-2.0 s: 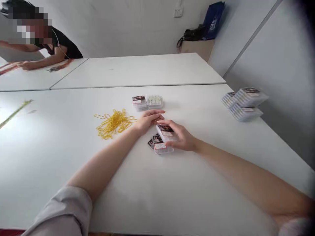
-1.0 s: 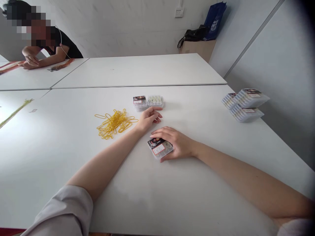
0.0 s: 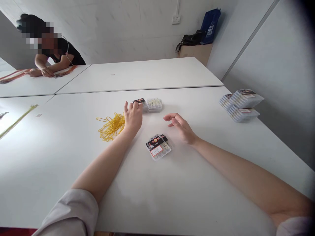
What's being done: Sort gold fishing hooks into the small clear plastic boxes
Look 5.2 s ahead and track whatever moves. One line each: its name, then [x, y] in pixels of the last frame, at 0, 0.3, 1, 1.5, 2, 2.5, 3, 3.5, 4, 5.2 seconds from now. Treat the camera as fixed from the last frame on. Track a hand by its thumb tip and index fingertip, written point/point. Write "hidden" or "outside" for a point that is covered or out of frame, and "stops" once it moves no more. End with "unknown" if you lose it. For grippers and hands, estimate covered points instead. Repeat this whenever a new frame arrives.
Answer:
clear plastic hook box with black label: [139, 103] [140, 103] [157, 108] [168, 115] [166, 118] stops
left hand: [139, 111]/[145, 106] [142, 111]/[140, 102] [153, 114]/[161, 106] [160, 117]/[162, 111] [165, 122]/[166, 121] [165, 123]/[165, 121] [165, 123]/[165, 122] [166, 121]/[163, 124] [166, 121]/[164, 123] [165, 125]/[165, 121]
right hand: [172, 119]/[165, 119] [171, 120]/[165, 119] [174, 114]/[169, 110] [165, 122]/[171, 109] [163, 127]/[169, 107] [164, 129]/[168, 108] stops

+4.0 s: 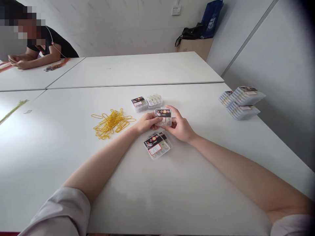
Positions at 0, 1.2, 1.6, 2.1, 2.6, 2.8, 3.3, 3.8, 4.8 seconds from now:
clear plastic hook box with black label: [163, 117] [163, 116] [164, 117] [164, 117] [165, 116] [166, 114] [170, 118] [164, 113] [167, 110]
left hand: [165, 119]/[163, 120] [164, 123]/[163, 118] [164, 124]/[163, 119] [165, 123]/[164, 116] [165, 123]/[164, 116] [163, 119]/[161, 111] [164, 117]/[168, 112] [159, 111]/[163, 113] [160, 115]/[163, 117]
right hand: [162, 127]/[165, 106] [162, 127]/[166, 107] [162, 127]/[166, 107] [162, 127]/[167, 106] [163, 126]/[169, 105] [163, 124]/[171, 104] [163, 126]/[167, 107] [164, 123]/[172, 102] [166, 120]/[176, 99]

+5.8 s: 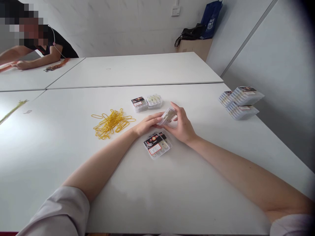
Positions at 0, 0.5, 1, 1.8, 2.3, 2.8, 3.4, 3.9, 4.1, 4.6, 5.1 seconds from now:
clear plastic hook box with black label: [167, 117] [163, 118] [161, 119] [161, 119] [166, 116] [166, 116] [165, 115] [161, 114] [160, 111] [155, 112] [156, 115]
left hand: [163, 119]/[170, 114] [163, 115]/[164, 112] [167, 120]/[163, 117] [167, 121]/[164, 117] [162, 115]/[165, 114] [163, 116]/[166, 114] [162, 114]/[166, 112] [154, 107]/[160, 112] [145, 100]/[156, 106] [140, 100]/[148, 99] [148, 103]/[156, 104]
right hand: [161, 125]/[170, 102] [167, 122]/[162, 116] [170, 123]/[165, 122] [169, 121]/[166, 122] [166, 118]/[166, 113] [169, 115]/[166, 113] [169, 115]/[166, 112] [168, 118]/[166, 104] [168, 118]/[166, 105] [168, 116]/[164, 117] [164, 124]/[166, 129]

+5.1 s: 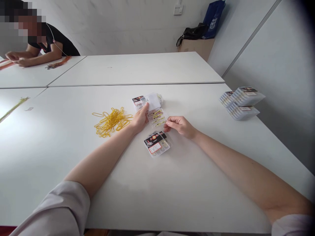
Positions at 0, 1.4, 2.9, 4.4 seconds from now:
clear plastic hook box with black label: [156, 114] [160, 111] [162, 114] [163, 116]
left hand: [149, 101]/[157, 103] [164, 118]/[160, 111] [164, 122]/[164, 113] [166, 122]/[162, 118]

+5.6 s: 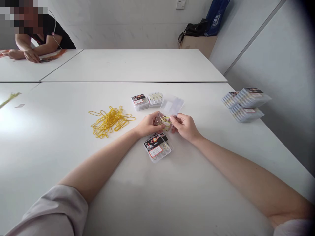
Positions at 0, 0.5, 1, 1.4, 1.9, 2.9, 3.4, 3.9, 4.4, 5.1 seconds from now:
clear plastic hook box with black label: [165, 119] [166, 119] [160, 110] [160, 103] [161, 106] [161, 106] [159, 108] [159, 109] [161, 113] [162, 113]
left hand: [168, 128]/[164, 121] [164, 113]/[164, 122] [153, 105]/[159, 109] [159, 112]/[164, 114] [164, 120]/[163, 112] [158, 113]/[162, 109] [155, 110]/[161, 106] [153, 109]/[163, 108] [154, 111]/[163, 113] [155, 111]/[165, 113]
right hand: [168, 117]/[173, 125] [168, 117]/[171, 124] [173, 114]/[171, 111] [176, 112]/[168, 114] [174, 112]/[170, 117] [174, 111]/[170, 118] [173, 112]/[169, 119] [172, 115]/[169, 124] [173, 114]/[172, 125] [175, 113]/[172, 124]

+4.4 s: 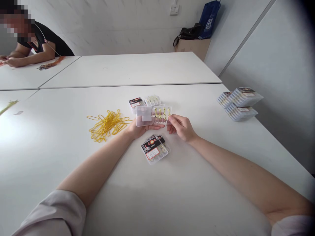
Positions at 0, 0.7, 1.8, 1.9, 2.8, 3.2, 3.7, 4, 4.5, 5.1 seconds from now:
left hand: [150, 114]/[160, 115] [151, 114]/[161, 115] [154, 116]/[164, 121] [154, 115]/[164, 120] [158, 113]/[162, 115] [161, 118]/[163, 115] [162, 118]/[163, 115] [162, 118]/[164, 115] [162, 118]/[164, 114] [159, 116]/[163, 115]
right hand: [168, 116]/[169, 126] [170, 115]/[169, 126] [167, 117]/[169, 124] [168, 116]/[168, 124] [173, 112]/[170, 119] [168, 114]/[171, 116] [166, 116]/[169, 119] [167, 116]/[171, 117] [167, 116]/[170, 122] [168, 115]/[170, 120]

